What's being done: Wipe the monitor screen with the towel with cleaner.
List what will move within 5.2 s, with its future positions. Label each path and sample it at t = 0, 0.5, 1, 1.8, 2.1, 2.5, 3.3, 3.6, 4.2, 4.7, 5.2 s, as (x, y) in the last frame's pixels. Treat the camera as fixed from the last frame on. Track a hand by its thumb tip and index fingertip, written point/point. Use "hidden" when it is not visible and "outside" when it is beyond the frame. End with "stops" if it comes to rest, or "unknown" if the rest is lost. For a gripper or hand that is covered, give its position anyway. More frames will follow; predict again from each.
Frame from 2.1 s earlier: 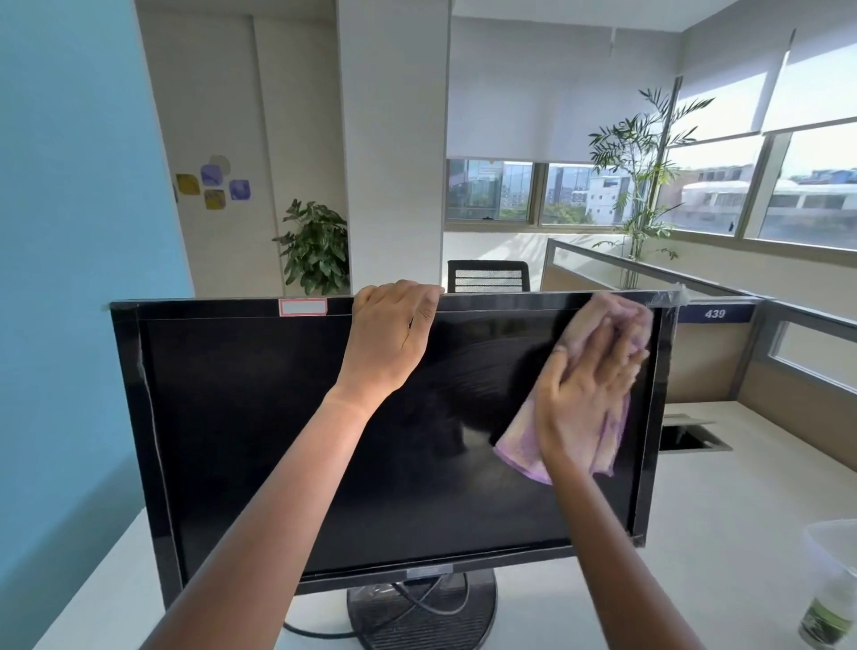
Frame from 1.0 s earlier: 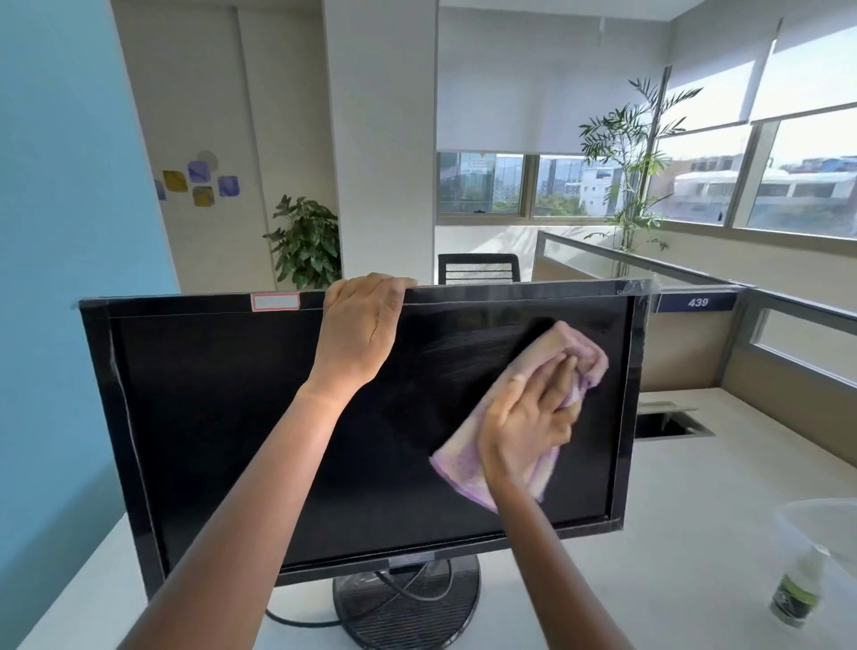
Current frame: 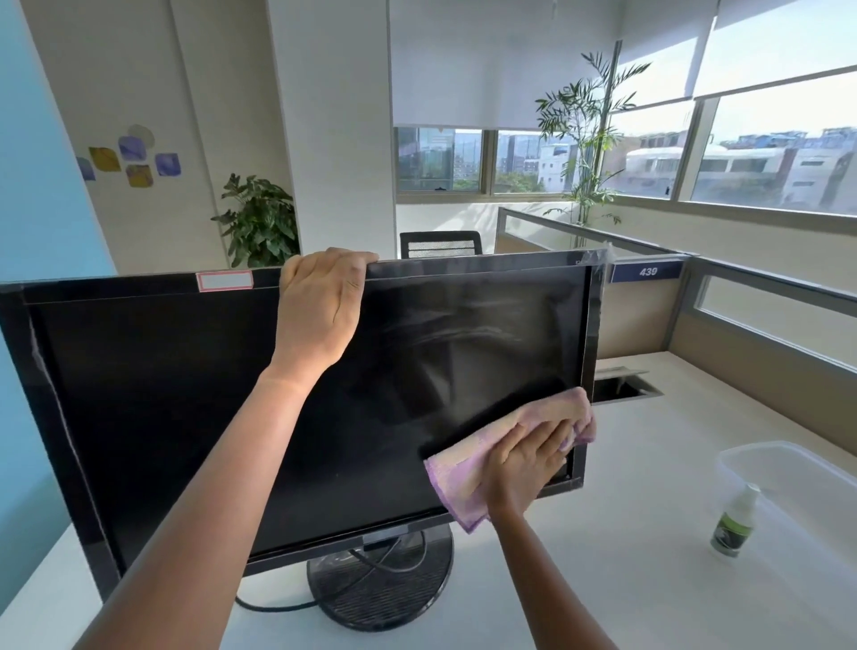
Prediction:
pink and purple towel: (506, 453) (475, 429) (443, 373) (527, 514) (534, 532) (521, 548) (202, 645) outside (172, 363) (216, 526) (194, 416)
left hand: (354, 257)/(371, 258) (354, 261)/(367, 262) (355, 262)/(371, 255) (328, 338)/(321, 292) (247, 453)/(198, 416) (142, 490)/(69, 488) (47, 567)/(97, 553) (36, 548)/(121, 532) outside/(72, 418) outside/(62, 421) (8, 428)/(53, 414)
right hand: (528, 421)/(554, 421) (498, 376)/(544, 383) (404, 370)/(418, 321) (522, 485)/(553, 470) (525, 506)/(550, 492) (503, 528)/(517, 504) (170, 641)/(177, 578) (143, 628)/(133, 593) (115, 357)/(121, 292) (184, 558)/(142, 521) (169, 419)/(124, 380)

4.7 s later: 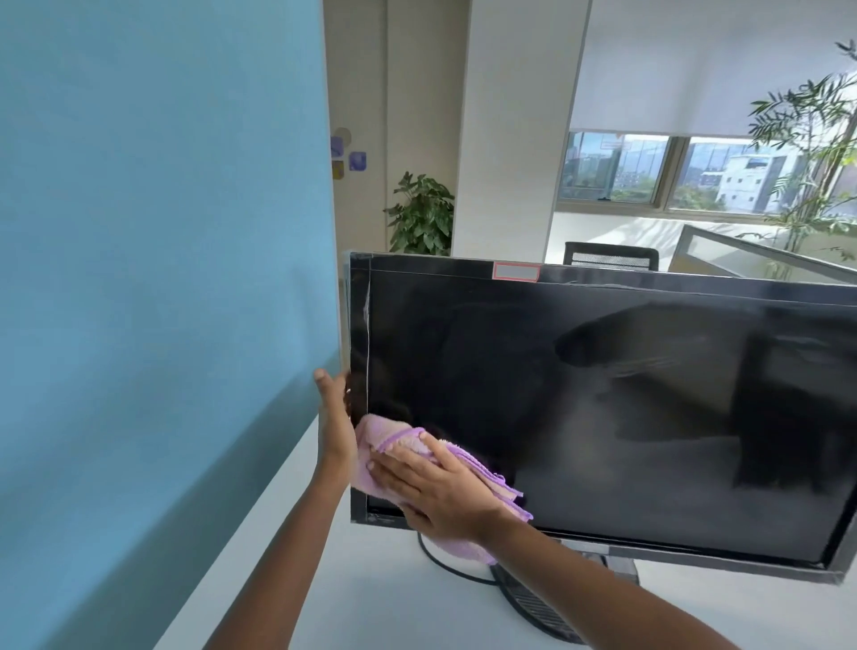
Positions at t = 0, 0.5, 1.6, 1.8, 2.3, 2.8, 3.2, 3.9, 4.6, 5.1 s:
pink and purple towel: (435, 482) (454, 384) (497, 356) (432, 360) (638, 376) (465, 383) (568, 387) (644, 398) (829, 446) (843, 422)
left hand: (318, 372)/(348, 362) (337, 360)/(346, 355) (362, 265)/(367, 241) (361, 262)/(372, 244) (395, 265)/(385, 251) (387, 266)/(382, 254) (439, 271)/(420, 256) (650, 301)/(611, 271) (785, 305)/(723, 277) (776, 304)/(725, 282)
right hand: (409, 500)/(384, 459) (434, 381)/(411, 340) (468, 338)/(509, 293) (391, 362)/(398, 311) (606, 362)/(644, 313) (423, 387)/(435, 331) (537, 380)/(551, 323) (585, 379)/(621, 326) (810, 427)/outside (834, 396)/outside

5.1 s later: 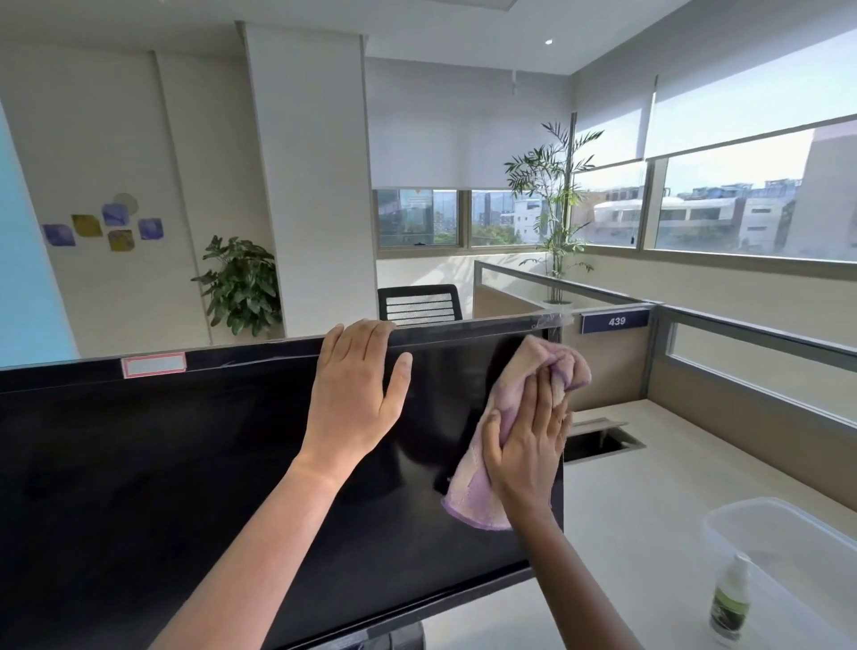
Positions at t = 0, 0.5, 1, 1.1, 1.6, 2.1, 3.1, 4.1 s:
pink and purple towel: (512, 432) (503, 420) (480, 445) (505, 446) (441, 466) (502, 489) outside outside
left hand: (405, 353)/(387, 333) (404, 354)/(386, 331) (399, 349)/(385, 330) (403, 353)/(388, 330) (404, 354)/(384, 331) (402, 356)/(387, 329) outside outside
right hand: (499, 411)/(537, 371) (490, 391)/(536, 354) (461, 428)/(485, 386) (493, 422)/(526, 384) (398, 463)/(395, 402) (489, 465)/(530, 433) outside outside

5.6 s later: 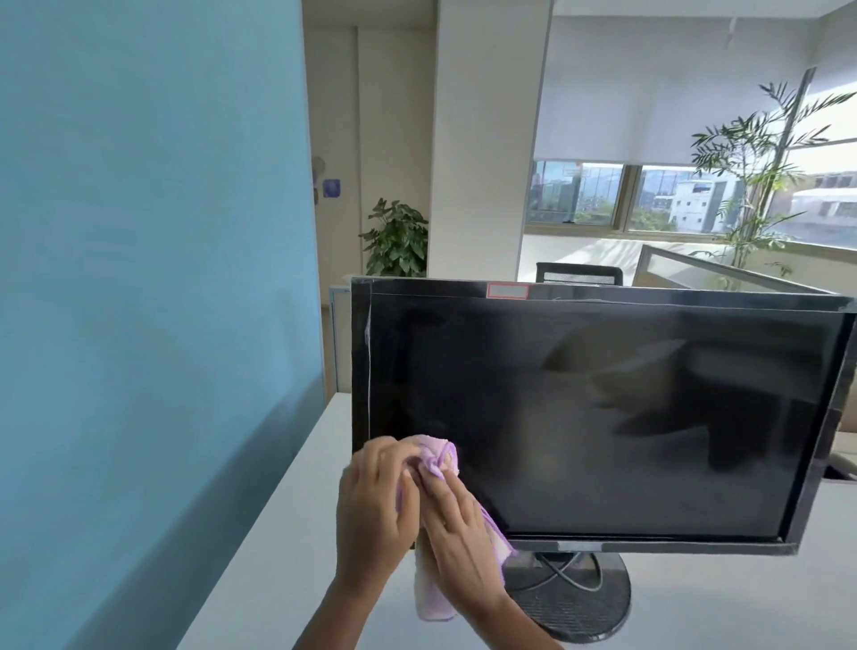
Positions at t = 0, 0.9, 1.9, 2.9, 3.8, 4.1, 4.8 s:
pink and purple towel: (445, 520) (596, 568) (669, 556) (664, 531) (687, 379) (622, 365) (497, 379)
left hand: (405, 470)/(414, 451) (593, 478)/(623, 469) (564, 504)/(560, 519) (663, 435)/(674, 420) (450, 311)/(436, 281) (362, 305)/(338, 280) (396, 336)/(362, 303)
right hand: (420, 517)/(412, 470) (593, 491)/(590, 481) (719, 432)/(705, 437) (676, 455)/(693, 433) (684, 355)/(746, 313) (607, 341)/(667, 314) (486, 382)/(485, 332)

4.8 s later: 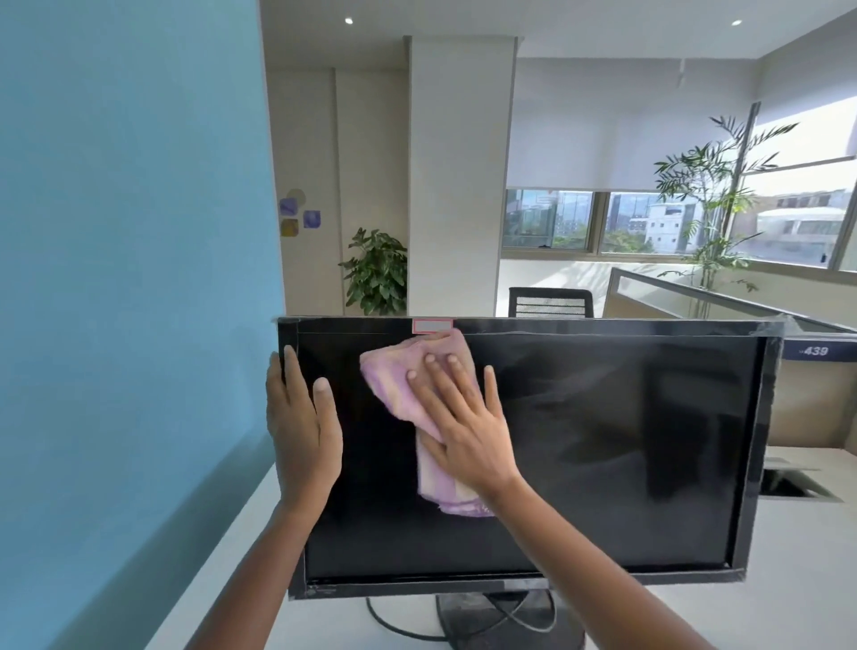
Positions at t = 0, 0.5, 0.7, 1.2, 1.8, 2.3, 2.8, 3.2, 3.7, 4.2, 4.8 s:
pink and purple towel: (431, 415) (724, 440) (664, 460) (338, 525) (522, 609) (772, 633) outside outside outside outside outside
left hand: (316, 378)/(289, 345) (334, 400)/(291, 371) (324, 433)/(286, 400) (291, 511)/(288, 474) (407, 581)/(396, 549) (463, 618)/(446, 610) (572, 612)/(568, 598) (668, 574)/(658, 560) (642, 544)/(644, 597) (704, 532)/(690, 517) (812, 501)/(799, 492)
right hand: (421, 419)/(418, 368) (706, 424)/(749, 396) (651, 442)/(698, 434) (315, 572)/(325, 498) (491, 644)/(469, 599) outside/(690, 597) (739, 645)/(713, 577) outside/(690, 576) (723, 540)/(724, 547) (722, 535)/(713, 532) outside

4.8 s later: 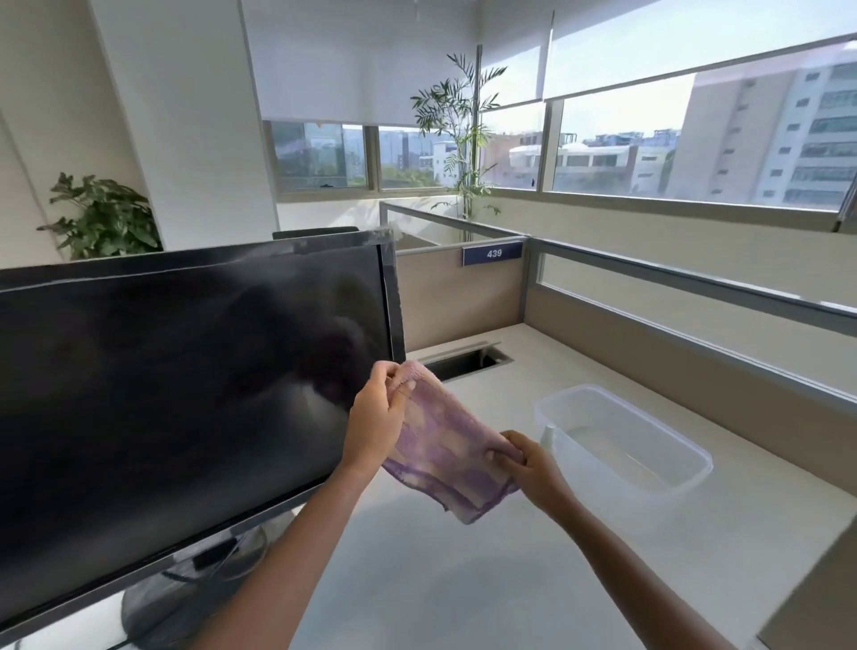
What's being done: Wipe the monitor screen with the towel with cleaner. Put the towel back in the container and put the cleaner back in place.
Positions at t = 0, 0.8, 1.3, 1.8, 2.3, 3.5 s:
pink and purple towel: (446, 445) (632, 397) (638, 439) (639, 453) (653, 427) (653, 427)
small cleaner spray bottle with green label: (546, 442) (546, 442) (546, 442) (546, 442) (546, 442) (565, 385)
left hand: (408, 376)/(405, 372) (566, 357)/(573, 365) (573, 406)/(585, 411) (598, 421)/(599, 417) (529, 389)/(541, 379) (560, 406)/(538, 380)
right hand: (487, 451)/(483, 453) (652, 419)/(648, 405) (671, 450)/(654, 451) (607, 490)/(589, 455) (558, 413)/(553, 403) (560, 389)/(566, 378)

